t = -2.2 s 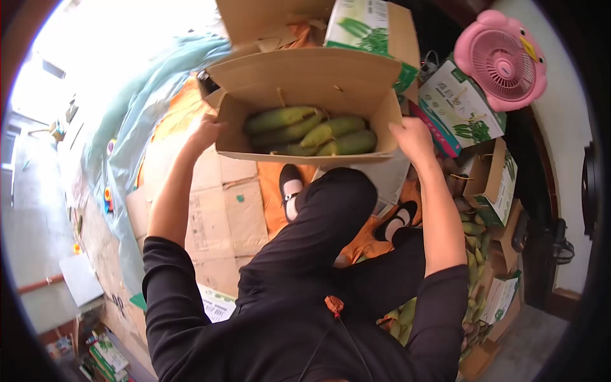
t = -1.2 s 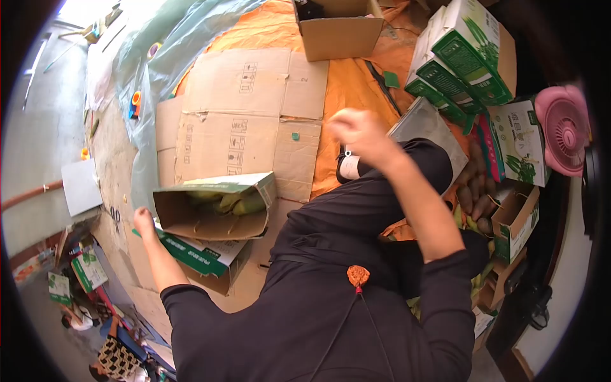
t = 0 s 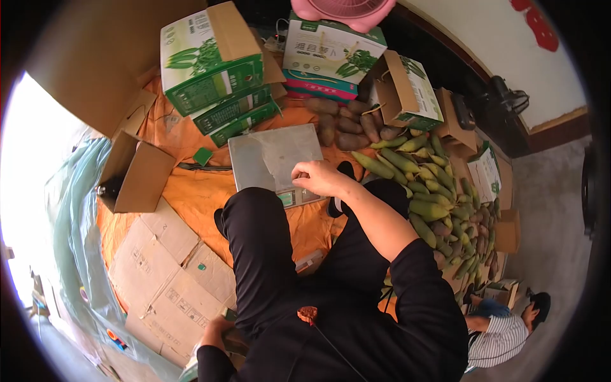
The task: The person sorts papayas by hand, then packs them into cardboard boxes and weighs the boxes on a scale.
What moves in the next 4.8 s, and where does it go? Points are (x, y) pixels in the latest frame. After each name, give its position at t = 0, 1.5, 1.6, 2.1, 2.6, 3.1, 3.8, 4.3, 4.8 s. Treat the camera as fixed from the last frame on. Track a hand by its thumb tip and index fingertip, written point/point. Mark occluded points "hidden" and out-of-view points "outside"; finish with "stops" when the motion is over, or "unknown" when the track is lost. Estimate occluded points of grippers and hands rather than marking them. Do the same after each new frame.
green and white cardboard box with yellow handles: (406, 91) (411, 90) (409, 90) (408, 94) (421, 117) (402, 120) (328, 141) (297, 148) (297, 148)
left hand: (235, 324)/(230, 321) (258, 168)/(258, 155) (259, 165)/(258, 153) (258, 164)/(257, 155) (258, 170)/(258, 159) (244, 180)/(245, 170) (235, 184)/(235, 173) (235, 186)/(233, 174) (315, 209)/(310, 187)
right hand: (295, 183)/(295, 179) (405, 111)/(416, 106) (402, 109)/(416, 102) (421, 114)/(424, 111) (467, 136)/(462, 130) (478, 121)/(471, 117) (386, 190)/(375, 168) (301, 232)/(301, 203) (315, 253)/(301, 242)

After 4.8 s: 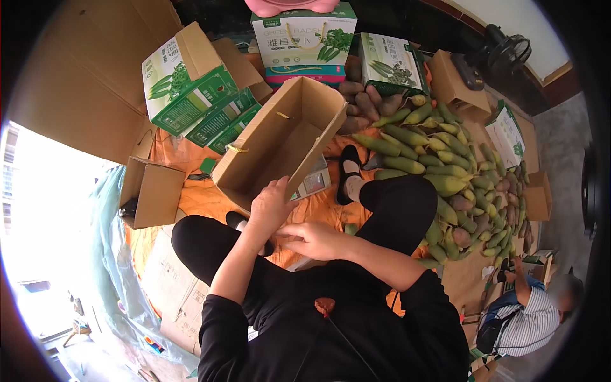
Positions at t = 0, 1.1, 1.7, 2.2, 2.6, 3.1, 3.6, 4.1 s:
green papaya: hidden hidden hidden (435, 212) (435, 212) (429, 208) (423, 208) (408, 229)
left hand: (294, 200)/(287, 180) (238, 128)/(235, 112) (266, 188)/(261, 168) (253, 183)/(251, 177) (256, 183)/(252, 177) (254, 184)/(252, 176) (250, 178)/(250, 173) (248, 180)/(247, 174)
right hand: (290, 244)/(276, 235) (318, 167)/(303, 150) (312, 161)/(304, 149) (413, 138)/(412, 125) (398, 225)/(397, 224) (431, 227)/(440, 219) (418, 229)/(431, 222) (410, 225)/(410, 229)

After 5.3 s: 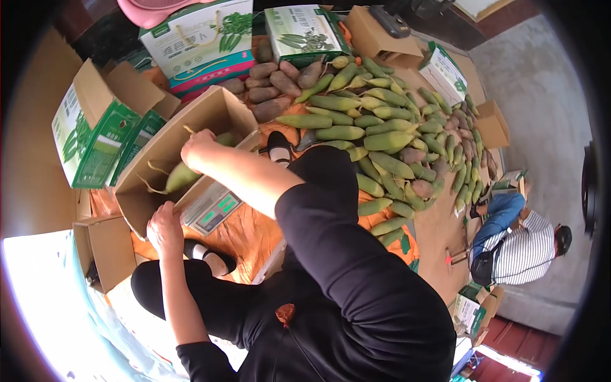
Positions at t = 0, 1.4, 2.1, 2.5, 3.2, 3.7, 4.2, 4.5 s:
green papaya: (191, 168) (214, 149) stops
thick green papaya: (389, 141) (384, 144) (344, 89) (175, 150) hidden hidden (228, 160) (228, 160)
long green papaya: (391, 164) (391, 164) (391, 164) (391, 164) (391, 164) (391, 164) (382, 160) (378, 162)
right hand: (203, 166)/(198, 156) (396, 140)/(402, 143) (360, 83)/(366, 63) (178, 156)/(161, 145) (192, 156)/(182, 146) (399, 158)/(401, 151) (397, 167)/(395, 158) (391, 171)/(392, 160)

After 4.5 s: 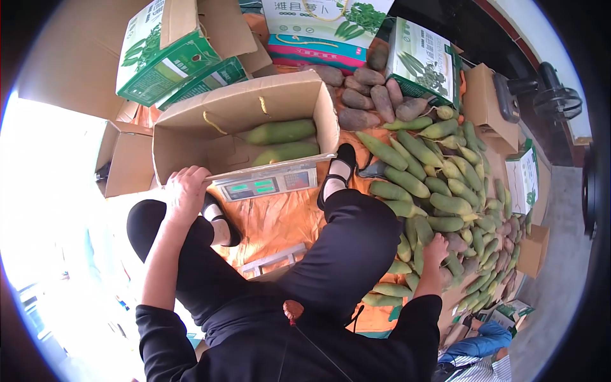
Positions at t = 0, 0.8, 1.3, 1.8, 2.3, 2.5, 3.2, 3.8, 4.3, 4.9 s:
green and white cardboard box with yellow handles: (245, 129) (231, 132) (232, 132) (242, 128) (249, 131) (252, 131) (248, 124) (234, 125) (227, 133) (237, 136)
long green papaya: (424, 231) (281, 105) (217, 150) (213, 141) (234, 139) stops
tapered green papaya: hidden hidden hidden hidden hidden hidden (419, 230) (416, 230) (385, 91) (244, 152)
left hand: (207, 182)/(206, 178) (203, 186)/(203, 185) (203, 183)/(203, 184) (203, 182)/(204, 181) (207, 179)/(206, 172) (209, 182)/(209, 166) (207, 183)/(204, 169) (201, 180)/(199, 172) stops
right hand: (430, 247)/(437, 238) (322, 139)/(309, 83) (234, 159)/(234, 143) (223, 141)/(223, 140) (338, 84)/(340, 67) (414, 156)/(420, 148) (407, 216)/(407, 206) (402, 246)/(407, 228) (402, 148)/(415, 97) (223, 160)/(211, 125)

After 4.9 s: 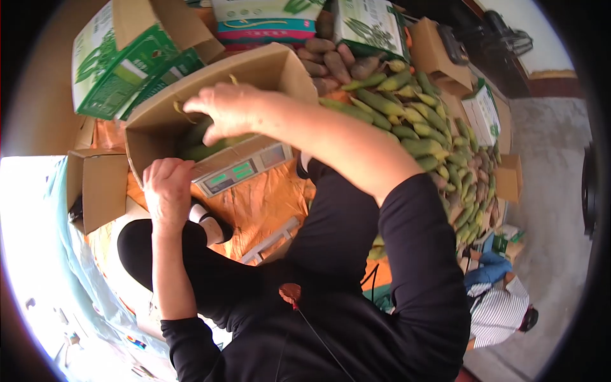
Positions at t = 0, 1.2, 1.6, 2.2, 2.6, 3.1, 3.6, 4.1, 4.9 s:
plump green papaya: hidden (380, 215) (377, 204) (420, 114) (260, 57) (200, 147) (202, 153) stops
right hand: (211, 143)/(191, 111) (373, 217)/(372, 206) (371, 213)/(376, 200) (440, 129)/(450, 109) (244, 79)/(237, 26) (168, 147)/(162, 113) (377, 84)/(377, 77) (367, 129)/(373, 120) (345, 134)/(352, 119)

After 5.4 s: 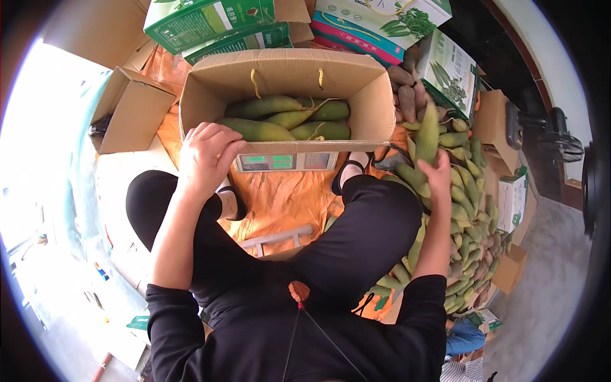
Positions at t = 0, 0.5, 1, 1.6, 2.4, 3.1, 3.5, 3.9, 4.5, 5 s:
long pointed green papaya: (427, 138) (327, 59) (311, 96) (314, 122) stops
smooth green papaya: (404, 237) (404, 237) (404, 237) (404, 237) (404, 237) (404, 237) (405, 232) (398, 234) (413, 219) (498, 166)
left hand: (241, 144)/(237, 140) (237, 146)/(233, 143) (234, 148)/(230, 143) (229, 145)/(225, 140) (230, 138)/(228, 135) (219, 131)/(216, 109) (222, 126)/(218, 107) (226, 127)/(222, 107) (224, 130)/(221, 111) (223, 132)/(219, 114)
right hand: (419, 162)/(430, 148) (351, 106)/(354, 63) (338, 119)/(340, 88) (408, 173)/(407, 167) (356, 198)/(356, 194) (381, 226)/(387, 220) (391, 234)/(404, 222) (389, 233)/(396, 221) (398, 227)/(411, 221) (513, 187)/(528, 173)

